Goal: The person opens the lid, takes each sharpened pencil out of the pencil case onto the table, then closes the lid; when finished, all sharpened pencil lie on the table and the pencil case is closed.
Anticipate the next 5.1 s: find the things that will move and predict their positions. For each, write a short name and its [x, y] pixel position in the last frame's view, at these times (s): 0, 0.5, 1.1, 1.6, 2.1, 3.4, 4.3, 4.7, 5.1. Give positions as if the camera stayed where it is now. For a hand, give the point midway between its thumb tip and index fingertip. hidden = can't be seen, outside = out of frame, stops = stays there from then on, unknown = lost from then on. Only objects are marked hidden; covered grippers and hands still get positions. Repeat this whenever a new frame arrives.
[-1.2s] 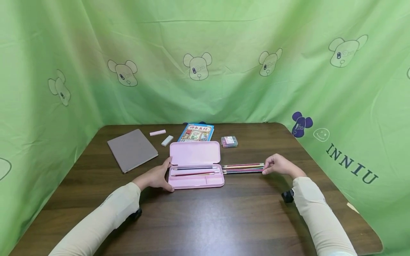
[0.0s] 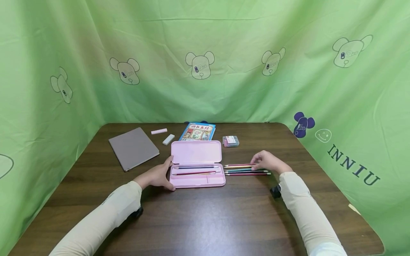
red pencil: [195, 174] [195, 174] [195, 174] [195, 173] [199, 171] [245, 174] [247, 177] stops
right hand: [255, 169] [240, 167] [223, 169] [220, 174] [221, 170] [268, 177] [262, 169] [250, 166] [240, 166]

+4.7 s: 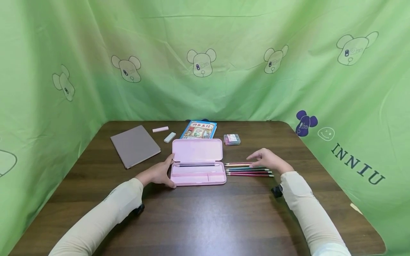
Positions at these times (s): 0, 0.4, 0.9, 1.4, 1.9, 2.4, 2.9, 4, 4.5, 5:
yellow pencil: hidden hidden hidden [199, 171] [200, 171] [209, 166] [226, 165] [250, 175] stops
right hand: [252, 165] [241, 164] [224, 167] [216, 172] [220, 171] [232, 168] [249, 168] [274, 178] [257, 169] [244, 166]

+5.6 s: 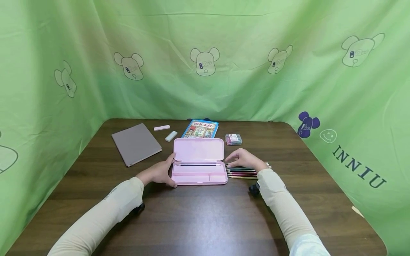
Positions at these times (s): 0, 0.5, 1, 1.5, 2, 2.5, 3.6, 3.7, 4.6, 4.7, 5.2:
dark blue pencil: [198, 165] [198, 165] [202, 170] [206, 168] [220, 168] [234, 169] [252, 181] [253, 181] [248, 183] stops
right hand: [229, 166] [218, 169] [221, 172] [225, 167] [241, 169] [255, 172] [276, 184] [275, 183] [259, 176] [257, 175] [245, 170]

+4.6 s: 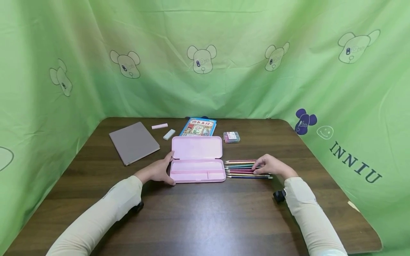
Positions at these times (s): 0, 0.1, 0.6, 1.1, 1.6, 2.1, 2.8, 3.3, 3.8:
left hand: [176, 168] [176, 168] [176, 168] [177, 168] [176, 168] [174, 168] [177, 169] [179, 170] [189, 167]
right hand: [257, 174] [255, 173] [243, 167] [235, 161] [226, 149] [224, 145] [228, 160] [218, 169] [206, 171]

